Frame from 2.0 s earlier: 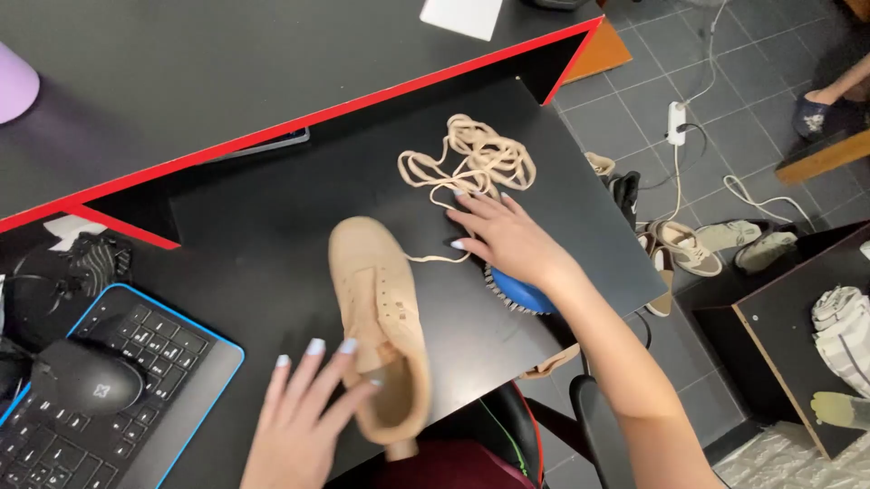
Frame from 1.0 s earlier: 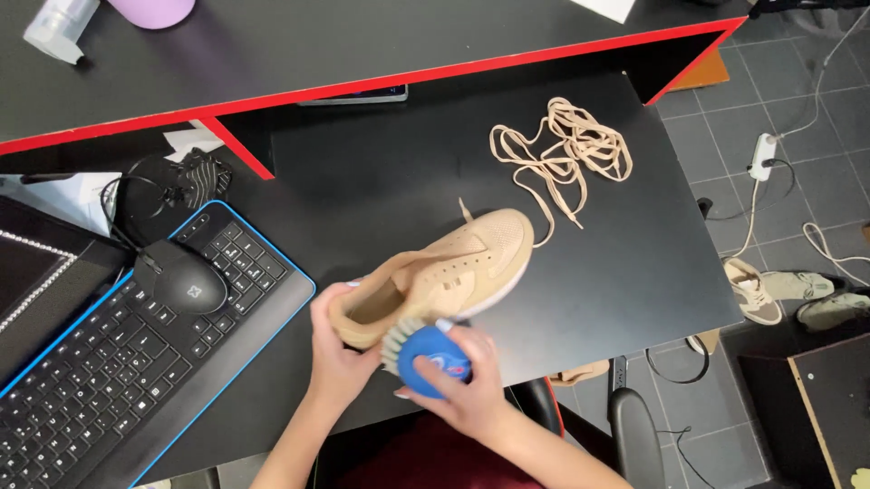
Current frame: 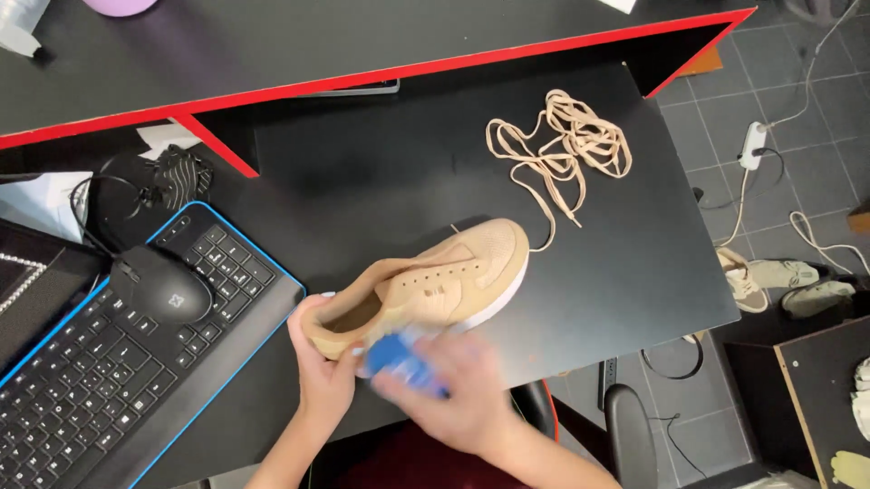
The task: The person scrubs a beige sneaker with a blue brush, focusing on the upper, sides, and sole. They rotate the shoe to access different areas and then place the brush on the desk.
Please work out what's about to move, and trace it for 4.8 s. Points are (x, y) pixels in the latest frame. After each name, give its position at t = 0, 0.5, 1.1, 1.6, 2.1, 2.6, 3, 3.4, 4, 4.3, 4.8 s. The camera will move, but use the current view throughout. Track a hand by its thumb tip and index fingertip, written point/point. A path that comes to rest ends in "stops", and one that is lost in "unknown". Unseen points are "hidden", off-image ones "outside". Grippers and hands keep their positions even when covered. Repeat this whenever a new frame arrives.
beige sneaker: (421, 292) (410, 304) (405, 311) (403, 315) (404, 321) (403, 317) (400, 300) (406, 284) (408, 280) (405, 276) (396, 286)
blue scrub brush: (402, 361) (429, 351) (551, 272) (486, 293) (482, 302) (566, 260) (565, 266) (578, 279) (477, 313) (502, 294) (536, 255)
left hand: (355, 344)/(322, 300) (334, 348)/(312, 310) (337, 368)/(309, 320) (341, 369)/(313, 320) (349, 383)/(325, 335) (341, 378)/(314, 329) (324, 333)/(302, 302) (329, 306)/(312, 286) (329, 295)/(322, 280) (327, 297)/(320, 282) (313, 300)/(310, 284)
right hand: (404, 359)/(423, 362) (404, 365)/(424, 360) (515, 291)/(522, 275) (475, 298)/(475, 297) (475, 332)/(464, 304) (539, 281)/(549, 253) (536, 279)/(544, 276) (540, 295)/(549, 276) (463, 312)/(466, 324) (475, 312)/(482, 309) (522, 271)/(532, 248)

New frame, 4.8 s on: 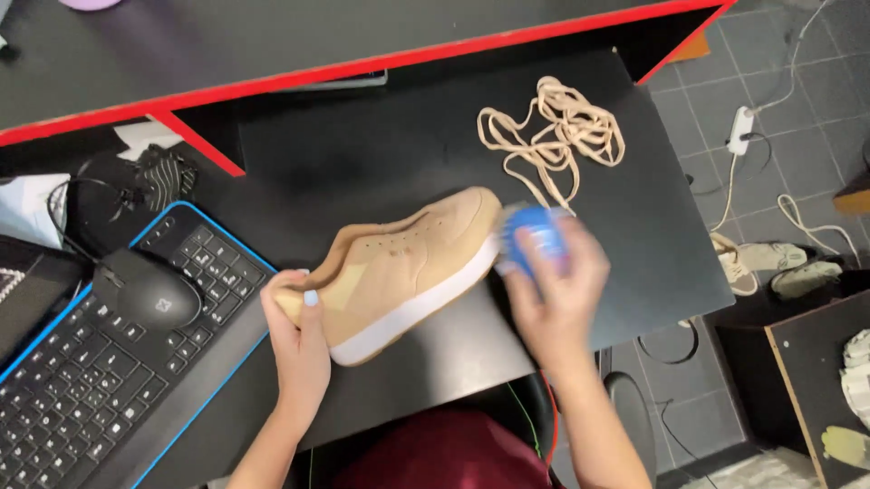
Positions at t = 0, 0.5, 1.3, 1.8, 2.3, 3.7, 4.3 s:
beige sneaker: (391, 277) (392, 279) (396, 279) (396, 272) (391, 272) (391, 251) (387, 247)
blue scrub brush: (533, 242) (503, 274) (531, 262) (401, 361) (476, 296) (425, 367) (445, 315)
left hand: (306, 295)/(303, 278) (309, 298)/(301, 280) (314, 302)/(304, 283) (310, 294)/(303, 281) (308, 291)/(306, 282) (351, 310)/(317, 337) (351, 308)/(316, 335)
right hand: (519, 258)/(529, 234) (471, 291)/(487, 286) (503, 278)/(497, 285) (392, 374)/(406, 349) (456, 312)/(464, 293) (415, 382)/(426, 379) (430, 349)/(430, 331)

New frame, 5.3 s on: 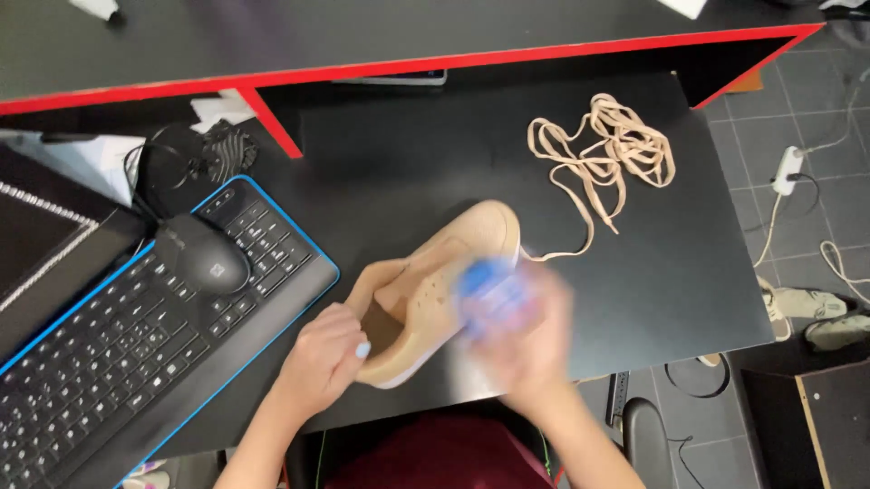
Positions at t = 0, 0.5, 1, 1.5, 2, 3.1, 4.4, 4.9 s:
beige sneaker: (428, 292) (431, 308) (434, 317) (417, 326) (434, 294) (456, 290) (437, 303) (438, 307)
blue scrub brush: (492, 296) (575, 253) (562, 238) (555, 281) (566, 287) (356, 294) (558, 306) (534, 309)
left hand: (361, 338)/(345, 359) (353, 345)/(316, 373) (365, 361)/(337, 387) (331, 364)/(336, 314) (365, 350)/(370, 315) (397, 352)/(345, 302) (357, 320)/(341, 290) (416, 271)/(377, 220)
right hand: (511, 304)/(500, 295) (547, 273)/(558, 240) (528, 267)/(527, 234) (546, 294)/(559, 256) (562, 309)/(592, 273) (307, 333)/(309, 279) (557, 315)/(563, 267) (520, 333)/(550, 281)

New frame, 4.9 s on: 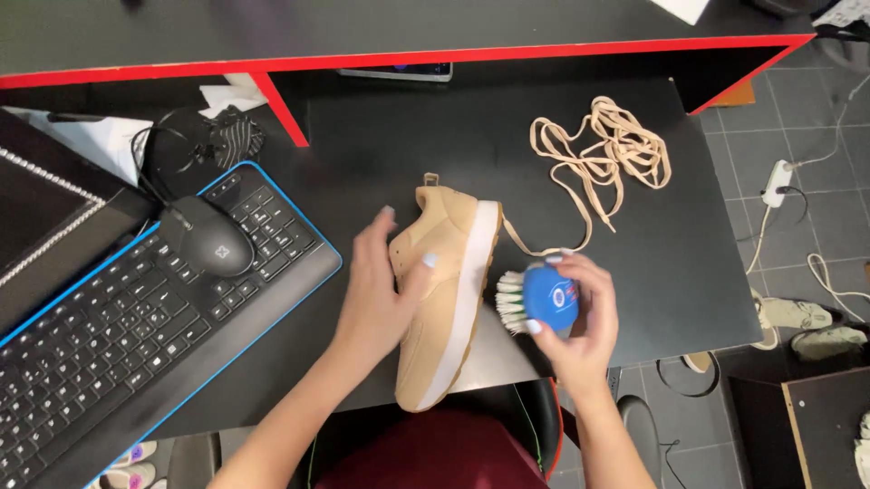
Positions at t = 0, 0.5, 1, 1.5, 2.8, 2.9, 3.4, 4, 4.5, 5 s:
beige sneaker: (444, 296) (435, 270) (432, 289) (431, 308) (430, 310) (433, 310) (441, 289) (429, 305) (438, 309) (437, 304)
blue scrub brush: (540, 299) (448, 309) (490, 254) (532, 237) (476, 309) (497, 284) (437, 352) (469, 306) (559, 221) (548, 244)
left hand: (425, 260)/(387, 210) (442, 244)/(422, 211) (443, 253)/(441, 231) (442, 272)/(444, 254) (440, 271)/(437, 259) (442, 272)/(439, 260) (443, 260)/(434, 260) (442, 270)/(441, 255) (443, 274)/(441, 261) (443, 260)/(435, 263)
right hand: (526, 321)/(555, 272) (405, 361)/(421, 296) (452, 293)/(463, 251) (486, 266)/(513, 231) (434, 356)/(448, 313) (456, 323)/(472, 288) (401, 407)/(413, 358) (436, 349)/(460, 313) (509, 244)/(538, 221) (505, 266)/(536, 246)

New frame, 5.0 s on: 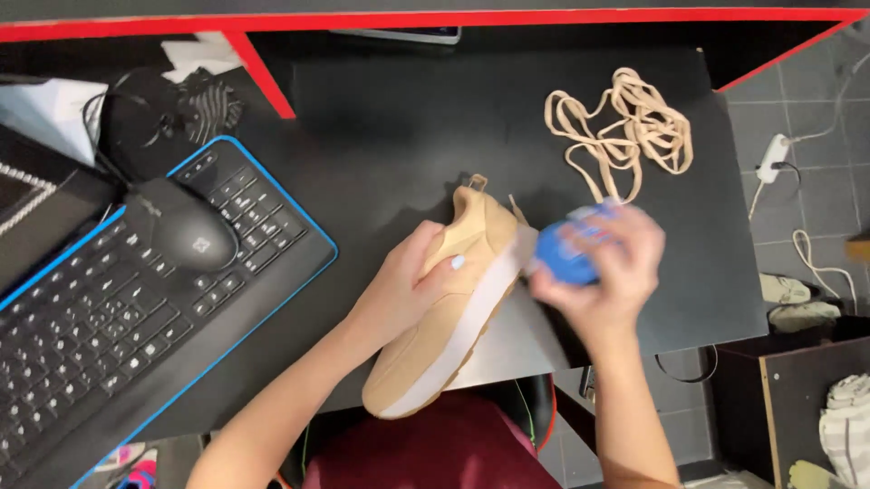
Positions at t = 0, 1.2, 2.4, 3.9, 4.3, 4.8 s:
blue scrub brush: (574, 247) (475, 356) (436, 398) (440, 369) (528, 300) (525, 295)
left hand: (453, 257)/(443, 259) (449, 253)/(433, 258) (448, 253)/(434, 258) (458, 262)/(437, 263) (454, 266)/(442, 232) (416, 365)/(412, 304)
right hand: (525, 269)/(561, 249) (424, 397)/(458, 376) (391, 440)/(404, 411) (401, 428)/(417, 383) (478, 320)/(509, 291) (468, 314)/(498, 292)

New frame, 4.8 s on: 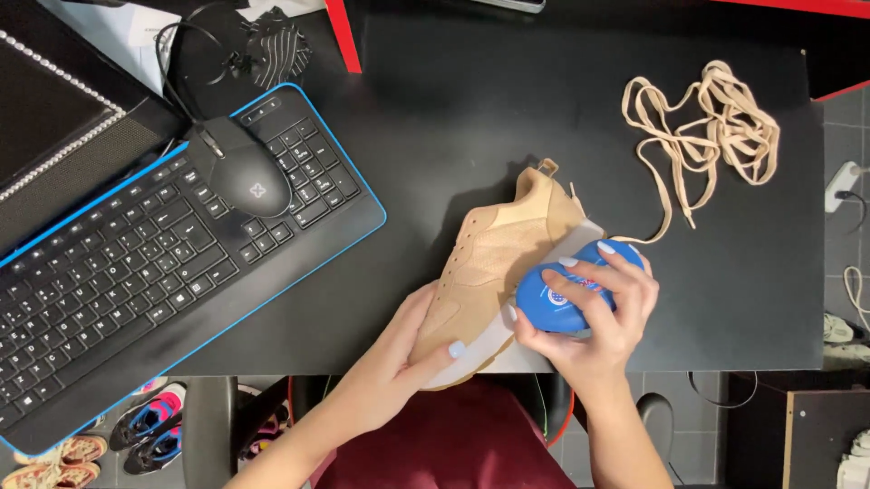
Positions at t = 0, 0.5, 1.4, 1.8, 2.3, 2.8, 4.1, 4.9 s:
beige sneaker: (500, 276) (501, 281) (506, 272) (508, 282) (518, 288) (497, 275) (491, 248) (502, 245)
blue scrub brush: (576, 288) (579, 287) (507, 352) (623, 285) (656, 289) (591, 322) (681, 339) (573, 376)
left hand: (455, 344)/(454, 282) (465, 355)/(462, 287) (456, 323)/(463, 291) (458, 316)/(472, 282) (504, 304)/(485, 279) (476, 311)/(451, 269) (557, 322)/(542, 305) (556, 326)/(522, 313)
right hand: (511, 299)/(548, 281) (515, 295)/(554, 277) (458, 397)/(490, 353) (565, 286)/(605, 271) (630, 293)/(674, 249) (557, 347)/(594, 296) (660, 355)/(711, 324) (557, 392)/(635, 355)

